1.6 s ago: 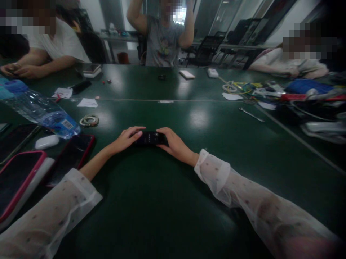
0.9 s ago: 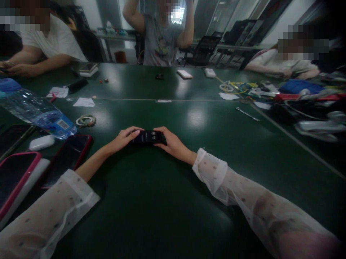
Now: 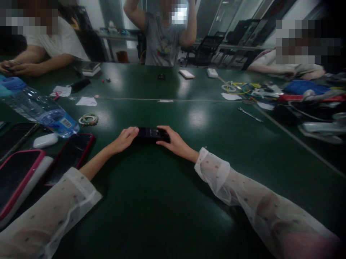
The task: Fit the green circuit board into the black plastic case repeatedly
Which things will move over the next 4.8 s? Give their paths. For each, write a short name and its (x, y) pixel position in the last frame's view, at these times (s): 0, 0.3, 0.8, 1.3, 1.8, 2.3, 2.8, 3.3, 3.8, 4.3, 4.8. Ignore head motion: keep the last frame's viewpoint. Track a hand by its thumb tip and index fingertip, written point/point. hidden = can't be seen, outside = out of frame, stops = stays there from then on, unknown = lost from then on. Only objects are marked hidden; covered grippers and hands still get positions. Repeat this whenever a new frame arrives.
black plastic case: (152, 135) (151, 134) (153, 133) (164, 119) (168, 122) (168, 123) (167, 123) (167, 123) (166, 118) (154, 127) (151, 130)
left hand: (136, 130)/(141, 134) (145, 143)/(144, 127) (144, 145)/(142, 128) (144, 143)/(144, 130) (144, 141)/(144, 126) stops
right hand: (158, 143)/(157, 128) (158, 143)/(157, 128) (159, 141)/(159, 127) (168, 129)/(174, 117) (170, 128)/(177, 119) (170, 131)/(177, 118) (171, 131)/(175, 118) (170, 131)/(174, 120) (169, 128)/(176, 116) (162, 136)/(163, 120) (160, 139)/(160, 122)

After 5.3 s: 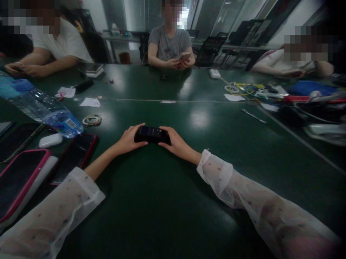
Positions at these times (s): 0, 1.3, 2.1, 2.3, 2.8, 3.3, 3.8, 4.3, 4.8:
black plastic case: (152, 135) (152, 135) (154, 135) (155, 134) (156, 131) (171, 118) (172, 122) stops
left hand: (147, 143)/(145, 124) (146, 144)/(146, 126) (147, 144)/(146, 127) (147, 145)/(146, 128) (147, 143)/(145, 129) (147, 143)/(148, 129) (147, 143)/(147, 130) stops
right hand: (161, 144)/(159, 128) (161, 144)/(159, 129) (162, 144)/(160, 128) (162, 144)/(161, 128) (163, 141)/(164, 125) (173, 129)/(182, 117) (174, 130)/(181, 120) stops

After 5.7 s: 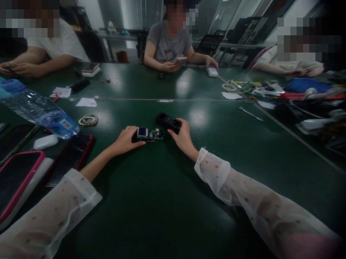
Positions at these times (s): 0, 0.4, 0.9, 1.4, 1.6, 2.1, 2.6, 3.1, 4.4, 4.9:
black plastic case: (169, 122) (166, 120) (154, 128) (150, 134) (150, 134) (150, 134) (150, 134) (151, 134) (155, 128) (166, 118)
left hand: (145, 143)/(143, 132) (145, 143)/(143, 132) (144, 143)/(143, 132) (145, 143)/(141, 122) (145, 143)/(143, 124) (145, 143)/(143, 124) (145, 143)/(143, 125) (145, 143)/(143, 125) (144, 141)/(143, 129) (144, 141)/(144, 126)
right hand: (171, 130)/(176, 119) (170, 128)/(176, 116) (161, 137)/(162, 121) (159, 142)/(156, 128) (158, 142)/(157, 128) (158, 143)/(157, 128) (158, 143)/(157, 128) (159, 143)/(158, 127) (161, 138)/(163, 122) (169, 129)/(177, 114)

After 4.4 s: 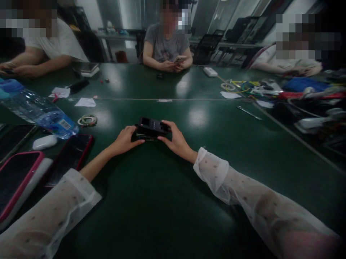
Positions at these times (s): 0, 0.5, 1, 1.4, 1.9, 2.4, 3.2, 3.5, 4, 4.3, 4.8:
black plastic case: (154, 128) (164, 118) (169, 122) stops
right hand: (160, 138)/(162, 122) (168, 128)/(176, 114) (172, 130)/(178, 118) (171, 129)/(179, 116) (172, 129)/(177, 116) stops

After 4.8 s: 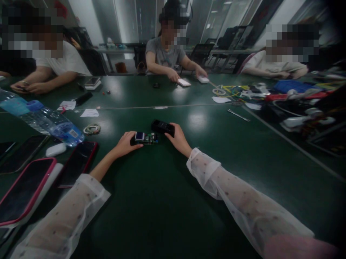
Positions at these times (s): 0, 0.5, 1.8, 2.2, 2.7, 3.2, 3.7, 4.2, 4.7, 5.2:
black plastic case: (163, 128) (163, 128) (149, 134) (147, 137) (148, 138) (149, 139) (149, 139) (149, 139) (150, 137) (157, 126)
left hand: (142, 145)/(141, 136) (142, 146)/(140, 136) (143, 146)/(141, 136) (143, 148)/(139, 129) stops
right hand: (167, 133)/(169, 123) (167, 134)/(169, 124) (157, 141)/(157, 126) (156, 143)/(157, 126) (155, 144)/(155, 127) (156, 145)/(154, 130) (156, 145)/(154, 131) (156, 145)/(155, 132) (157, 144)/(156, 131) (162, 134)/(167, 122)

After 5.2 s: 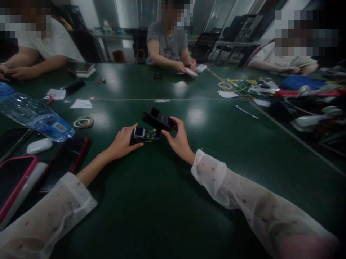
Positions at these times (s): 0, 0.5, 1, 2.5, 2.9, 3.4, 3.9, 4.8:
black plastic case: (159, 121) (166, 120) (166, 124) (165, 123) (161, 120) (150, 129) (147, 133) (146, 135)
right hand: (164, 131)/(170, 117) (169, 129)/(176, 118) (169, 131)/(176, 118) (169, 131)/(173, 119) (166, 129)/(172, 117) (159, 138)/(160, 122) (157, 139)/(161, 118) (155, 144)/(157, 125)

